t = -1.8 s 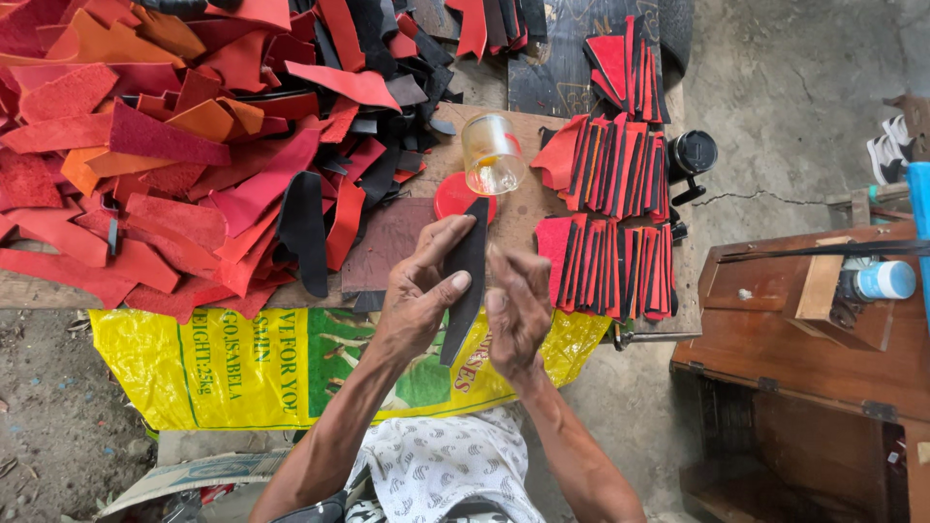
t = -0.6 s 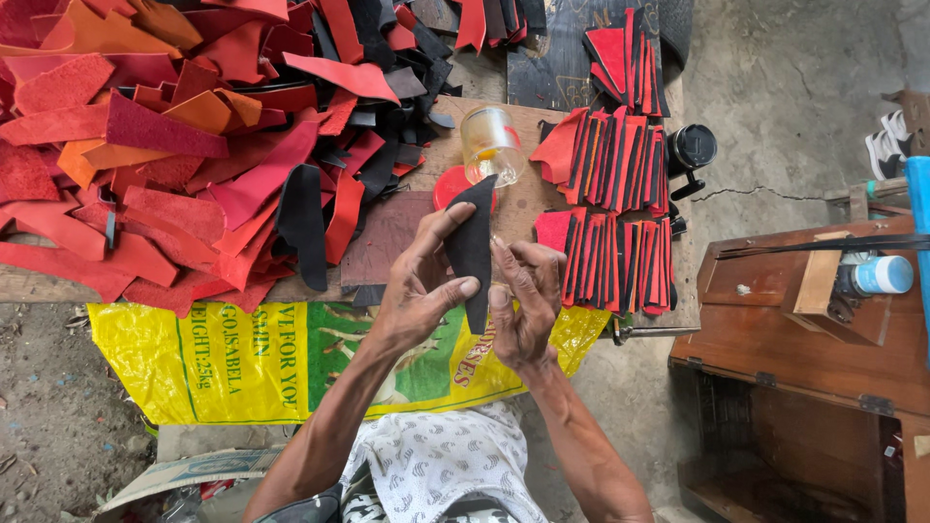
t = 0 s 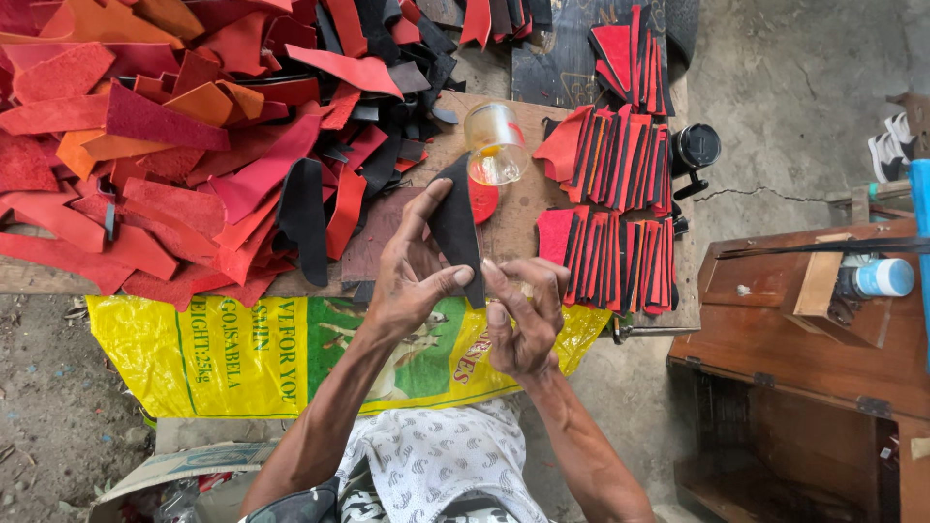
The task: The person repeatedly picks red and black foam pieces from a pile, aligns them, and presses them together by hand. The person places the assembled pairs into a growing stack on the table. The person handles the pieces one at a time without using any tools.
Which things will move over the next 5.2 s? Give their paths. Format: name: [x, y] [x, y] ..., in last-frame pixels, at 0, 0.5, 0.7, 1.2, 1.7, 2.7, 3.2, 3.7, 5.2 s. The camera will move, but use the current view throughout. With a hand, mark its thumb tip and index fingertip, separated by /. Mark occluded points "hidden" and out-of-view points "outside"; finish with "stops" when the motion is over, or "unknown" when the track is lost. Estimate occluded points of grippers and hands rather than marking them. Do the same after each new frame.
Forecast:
black foam piece: [456, 228] [457, 229] [454, 227] [446, 226] [444, 226] [456, 238] [456, 259] [472, 262] [425, 255]
left hand: [474, 277]/[445, 182] [476, 282]/[450, 185] [476, 277]/[445, 183] [469, 263]/[428, 176] [467, 264]/[427, 176] [461, 280]/[450, 195] [453, 267]/[456, 211] [463, 284]/[471, 218] [428, 263]/[431, 216]
right hand: [491, 301]/[488, 262] [479, 302]/[488, 246] [476, 303]/[487, 256] [487, 307]/[488, 280] [520, 295]/[497, 255] [510, 282]/[496, 229] [515, 288]/[504, 246] [500, 274]/[515, 207] [505, 219]/[485, 189]

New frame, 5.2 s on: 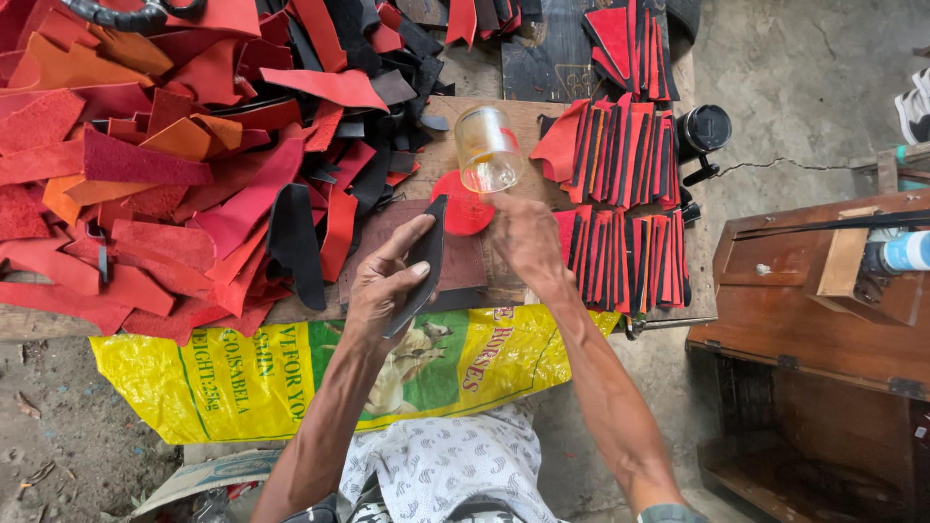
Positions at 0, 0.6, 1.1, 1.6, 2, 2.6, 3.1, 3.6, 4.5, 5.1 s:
black foam piece: [423, 266] [448, 260] [557, 43] [630, 43] [629, 48] [613, 34] stops
red foam piece: [461, 19] [461, 19] [461, 19] [461, 19] [461, 19] [461, 19] outside outside [470, 151] [484, 275]
left hand: [428, 272]/[428, 222] [447, 271]/[447, 214] [479, 124]/[499, 43] [601, 72]/[610, 11] [596, 84]/[609, 28] outside [467, 45]/[427, 28] [433, 23]/outside [446, 142]/[442, 97] [467, 277]/[473, 211]
right hand: [506, 218]/[483, 188] [482, 269]/[468, 219] [629, 231]/[638, 201] [651, 125]/[686, 65] [623, 120]/[645, 52] [630, 185]/[626, 147] [489, 253]/[472, 192] [490, 254]/[471, 196] [512, 237]/[499, 201] [506, 253]/[522, 210]

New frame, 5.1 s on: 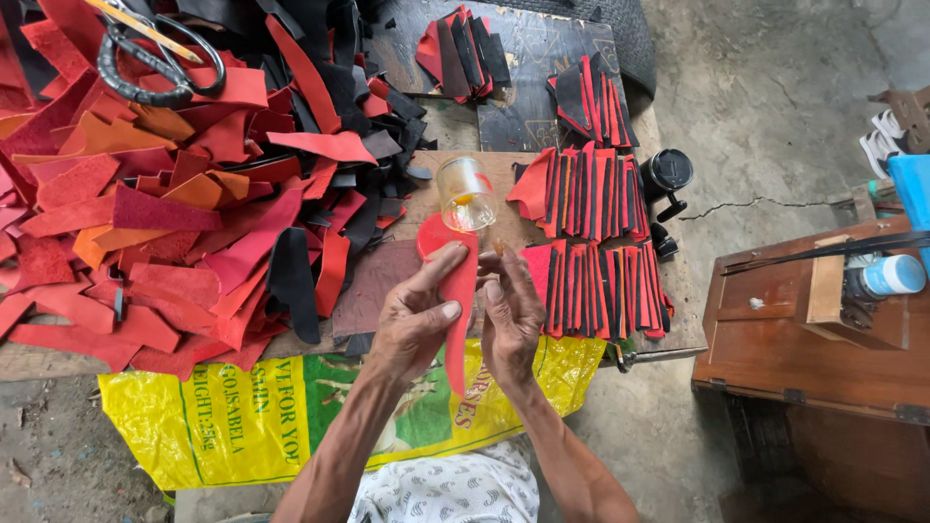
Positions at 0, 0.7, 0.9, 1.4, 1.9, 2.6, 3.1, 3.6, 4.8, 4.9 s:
red foam piece: [459, 298] [459, 304] [460, 305] [457, 299] [452, 292] [445, 272] [432, 263] [430, 261] [429, 298] [431, 297]
left hand: [455, 311]/[460, 253] [459, 307]/[462, 246] [461, 306]/[463, 243] [460, 302]/[459, 237] [457, 291]/[451, 230] [458, 301]/[444, 226] [456, 303]/[430, 220] [448, 296]/[421, 219] [423, 301]/[430, 248] [426, 307]/[435, 249]
right hand: [491, 289]/[503, 249] [486, 298]/[485, 259] [486, 300]/[485, 259] [485, 312]/[484, 272] [479, 323]/[476, 282] [486, 332]/[478, 289] [477, 332]/[479, 300] [479, 338]/[484, 321] [495, 311]/[488, 268] [480, 310]/[474, 263]

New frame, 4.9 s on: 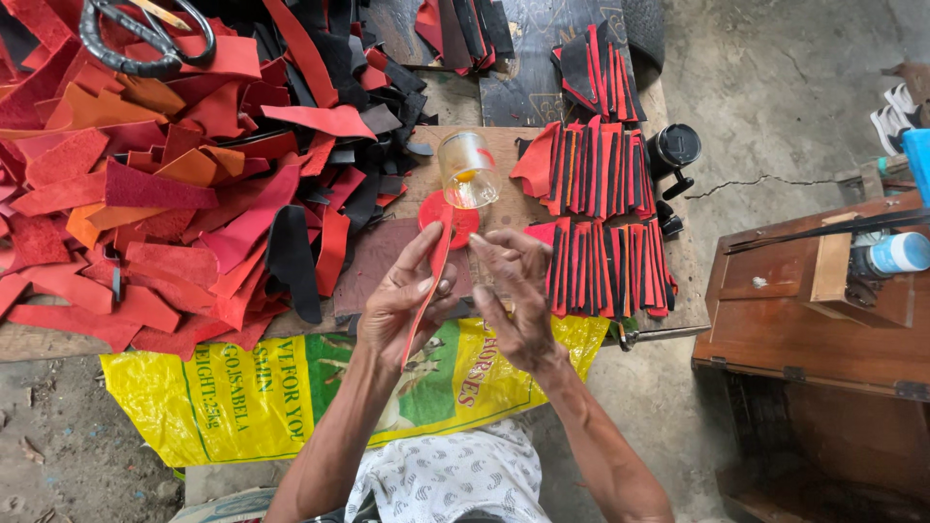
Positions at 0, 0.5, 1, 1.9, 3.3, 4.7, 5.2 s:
red foam piece: [432, 279] [443, 283] [464, 138] [581, 85] [567, 69] stops
dark brown foam piece: [453, 33] [453, 33] [453, 33] [453, 33] [448, 30] [434, 91] [436, 288]
left hand: [427, 288]/[436, 230] [439, 289]/[451, 233] [438, 169]/[435, 109] [568, 99]/[573, 63] [445, 54]/[431, 50] [419, 132]/[435, 110] [446, 310]/[452, 251]
right hand: [482, 292]/[476, 244] [485, 272]/[475, 222] [565, 259]/[556, 234] [589, 130]/[622, 72] [480, 289]/[468, 226] [486, 261]/[464, 215] [475, 284]/[484, 238]

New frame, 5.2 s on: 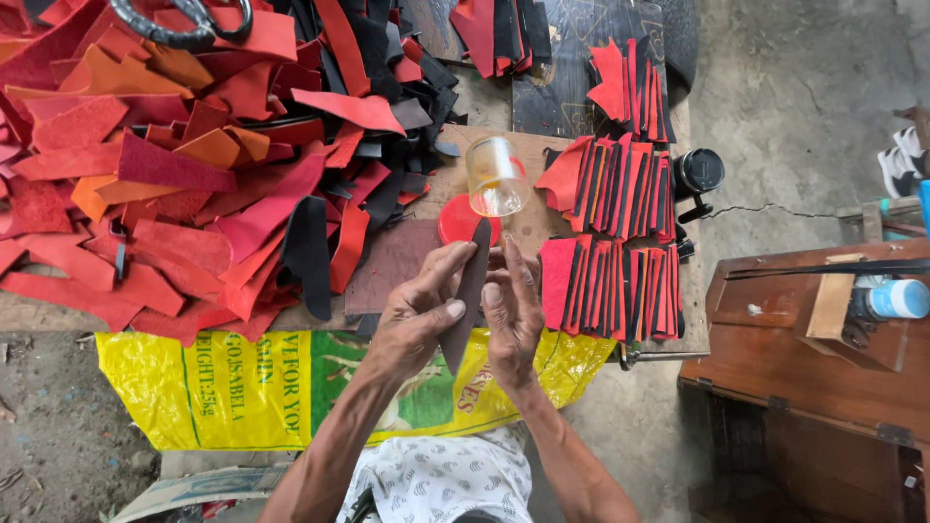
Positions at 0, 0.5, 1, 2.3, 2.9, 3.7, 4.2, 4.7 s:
dark brown foam piece: [465, 295] [469, 302] [464, 297] [458, 289] [457, 290] [421, 258] [442, 250] [430, 248]
left hand: [462, 313]/[472, 252] [464, 318]/[477, 250] [463, 310]/[469, 241] [458, 300]/[460, 226] [453, 296]/[449, 226] [420, 295]/[414, 247] [443, 295]/[445, 235] [444, 293]/[436, 228]
right hand: [492, 288]/[506, 242] [496, 304]/[500, 257] [482, 318]/[484, 281] [480, 321]/[479, 289] [490, 321]/[484, 285] [516, 234]/[499, 213] [465, 316]/[466, 266] [466, 325]/[462, 285]

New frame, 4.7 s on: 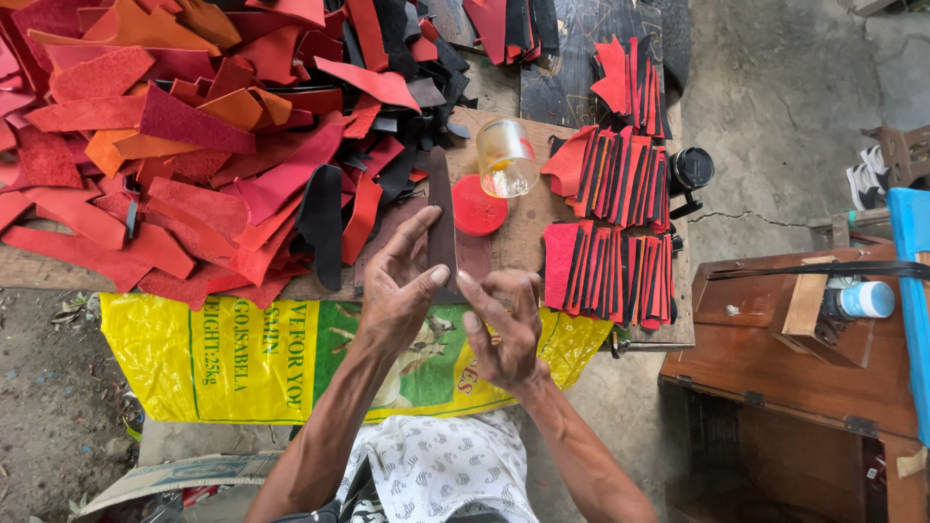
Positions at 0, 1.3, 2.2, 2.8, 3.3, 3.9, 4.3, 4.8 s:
dark brown foam piece: [442, 225] [466, 236] [618, 58] [610, 99] [614, 85] stops
crimson foam piece: [490, 25] [490, 25] [490, 25] [490, 25] [492, 23] [495, 31] [488, 13] [453, 70]
left hand: [449, 275]/[440, 213] [451, 296]/[457, 229] [562, 98]/[573, 67] [573, 127]/[580, 103] [472, 29]/outside [456, 43]/[461, 7] [457, 29]/outside [405, 89]/[409, 81]
right hand: [468, 308]/[466, 268] [483, 281]/[477, 234] [591, 281]/[607, 247] [574, 311]/[589, 281] [535, 301]/[536, 262] [489, 265]/[479, 213] [490, 262]/[478, 207] [497, 247]/[484, 207]

